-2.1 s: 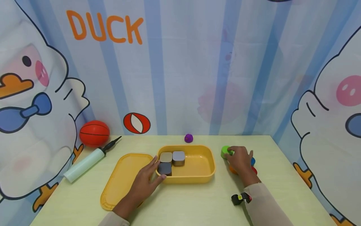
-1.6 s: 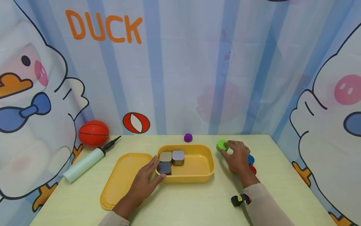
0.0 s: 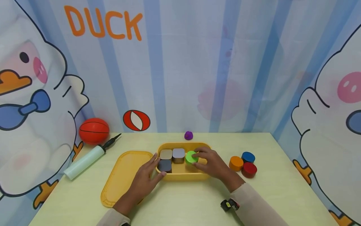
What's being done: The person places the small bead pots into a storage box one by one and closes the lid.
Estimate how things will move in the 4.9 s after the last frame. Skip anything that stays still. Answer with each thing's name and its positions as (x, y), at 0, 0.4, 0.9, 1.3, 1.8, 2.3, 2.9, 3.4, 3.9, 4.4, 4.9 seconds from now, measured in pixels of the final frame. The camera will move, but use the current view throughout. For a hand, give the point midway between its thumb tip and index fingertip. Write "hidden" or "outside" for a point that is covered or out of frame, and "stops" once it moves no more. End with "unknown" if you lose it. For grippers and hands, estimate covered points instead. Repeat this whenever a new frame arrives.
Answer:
green round bead pot: (192, 158) (187, 162) (181, 163) (179, 165) stops
right hand: (191, 157) (186, 160) (182, 160) (180, 162) (180, 162) (180, 160) (187, 154) (203, 151) (217, 152) (229, 156) (234, 158)

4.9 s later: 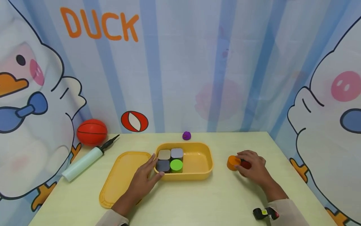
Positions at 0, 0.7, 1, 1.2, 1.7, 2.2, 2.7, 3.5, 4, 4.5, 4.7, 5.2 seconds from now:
orange round bead pot: (234, 163) (234, 163) (234, 163) (233, 163) (233, 163) (232, 162) (232, 156) (220, 147) (206, 146) (196, 148) (194, 149) (191, 150)
right hand: (231, 158) (231, 158) (232, 158) (232, 158) (231, 159) (231, 158) (231, 154) (219, 147) (205, 145) (196, 146) (194, 146) (191, 148)

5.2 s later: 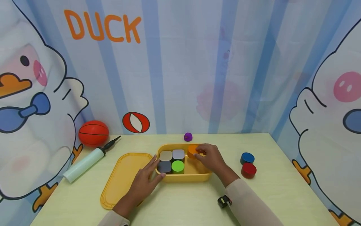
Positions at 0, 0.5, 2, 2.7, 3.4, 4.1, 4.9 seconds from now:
right hand: (193, 149) (191, 153) (198, 147) (214, 149) (236, 153) (243, 162) (244, 165)

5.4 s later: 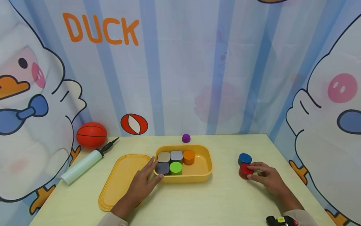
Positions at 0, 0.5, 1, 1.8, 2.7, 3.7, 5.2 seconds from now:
red round bead pot: (246, 171) (246, 171) (246, 170) (237, 159) (212, 155) (196, 161) (191, 167)
right hand: (242, 166) (241, 167) (243, 165) (235, 156) (212, 153) (197, 158) (192, 163)

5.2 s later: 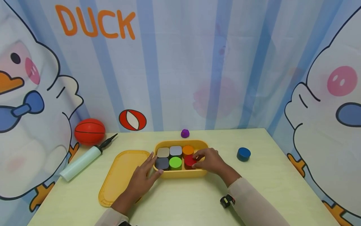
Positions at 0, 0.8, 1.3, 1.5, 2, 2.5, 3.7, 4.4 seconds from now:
right hand: (191, 158) (192, 158) (195, 152) (198, 150) (212, 149) (228, 148) (237, 150) (238, 151)

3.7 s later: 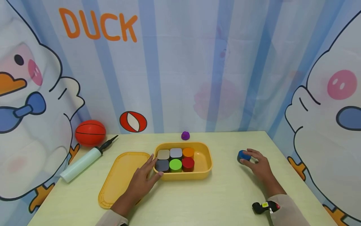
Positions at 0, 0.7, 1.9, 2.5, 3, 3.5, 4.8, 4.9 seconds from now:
blue round bead pot: (244, 157) (244, 157) (230, 151) (218, 148) (210, 148) (202, 152) (200, 158) (200, 158)
right hand: (238, 153) (238, 154) (227, 148) (216, 146) (208, 146) (201, 148) (197, 154) (198, 154)

